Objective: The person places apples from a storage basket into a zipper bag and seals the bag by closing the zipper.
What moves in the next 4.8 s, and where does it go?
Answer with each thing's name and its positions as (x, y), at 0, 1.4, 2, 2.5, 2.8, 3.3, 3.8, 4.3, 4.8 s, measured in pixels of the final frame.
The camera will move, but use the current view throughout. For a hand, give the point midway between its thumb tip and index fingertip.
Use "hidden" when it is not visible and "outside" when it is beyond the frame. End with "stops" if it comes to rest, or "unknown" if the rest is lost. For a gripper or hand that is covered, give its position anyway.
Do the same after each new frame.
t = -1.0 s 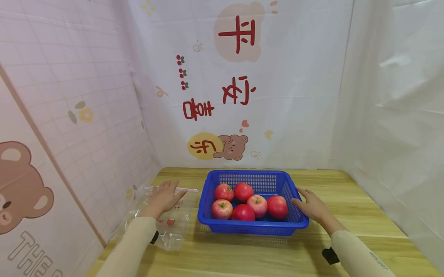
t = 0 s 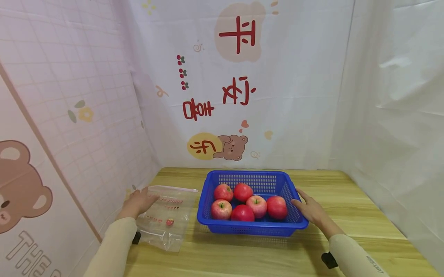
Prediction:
clear zipper bag: (164, 217) (168, 215) (170, 214) (171, 210) (172, 203) (171, 184) (171, 170) (171, 169) (179, 173)
left hand: (152, 193) (146, 205) (149, 205) (153, 196) (152, 189) (148, 175) (147, 168) (152, 176) (165, 186)

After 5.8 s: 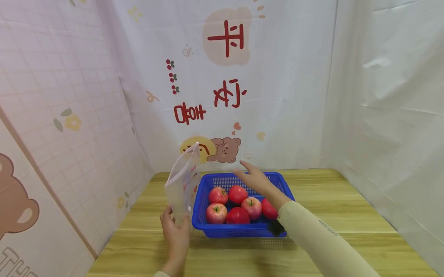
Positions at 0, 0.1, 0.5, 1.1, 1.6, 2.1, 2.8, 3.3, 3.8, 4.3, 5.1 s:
clear zipper bag: (182, 185) (183, 185) (189, 188) (197, 193) (195, 192) (192, 201) (196, 190) (191, 197) (195, 191) (190, 198) (191, 198)
left hand: (179, 211) (181, 212) (187, 217) (182, 213) (185, 187) (204, 180) (185, 177) (168, 173) (182, 175) (180, 171) (177, 180)
right hand: (237, 166) (229, 164) (209, 162) (203, 174) (208, 180) (206, 179) (212, 190) (221, 194) (211, 190) (223, 193) (224, 191)

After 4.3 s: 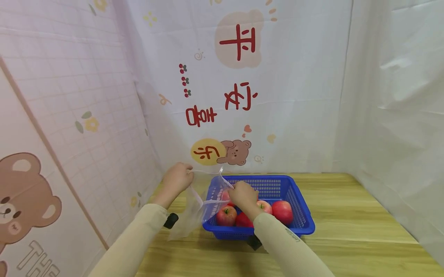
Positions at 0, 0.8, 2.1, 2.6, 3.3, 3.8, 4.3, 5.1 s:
left hand: (192, 173) (189, 182) (191, 185) (194, 182) (194, 181) (194, 181) stops
right hand: (233, 195) (235, 194) (220, 200) (230, 200) (225, 195) (231, 195) (231, 195) (244, 184)

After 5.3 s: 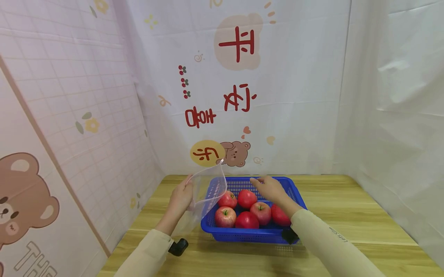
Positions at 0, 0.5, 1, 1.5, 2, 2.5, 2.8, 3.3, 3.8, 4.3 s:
clear zipper bag: (203, 197) (201, 197) (203, 196) (201, 197) (201, 195) (205, 197) (204, 195) (192, 190) (204, 195) (203, 198)
left hand: (190, 178) (190, 180) (191, 183) (190, 180) (189, 179) (192, 179) (189, 181) (176, 181) (191, 185) (195, 189)
right hand: (254, 181) (274, 178) (280, 187) (277, 194) (277, 209) (280, 214) stops

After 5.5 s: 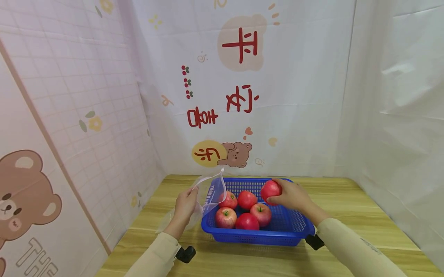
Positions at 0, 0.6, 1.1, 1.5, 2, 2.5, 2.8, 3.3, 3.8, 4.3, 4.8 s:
red apple: (271, 192) (246, 181) (226, 183) (218, 186) (210, 190) (206, 195) (204, 194) (202, 193) (197, 199) (192, 208) (189, 213)
right hand: (270, 191) (246, 177) (227, 178) (218, 182) (209, 187) (208, 191) (210, 188) (216, 184) (222, 182) (230, 183) (243, 183)

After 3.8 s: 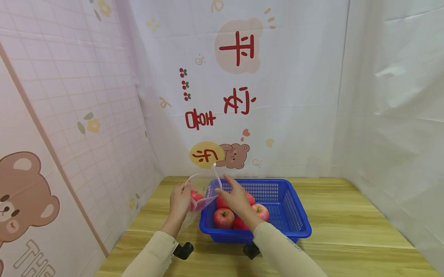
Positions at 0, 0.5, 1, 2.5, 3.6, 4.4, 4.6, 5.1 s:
red apple: (195, 200) (190, 209) (188, 214) stops
right hand: (220, 183) (228, 184) (241, 184) (261, 190) (263, 201) (262, 207) (260, 209) (259, 211)

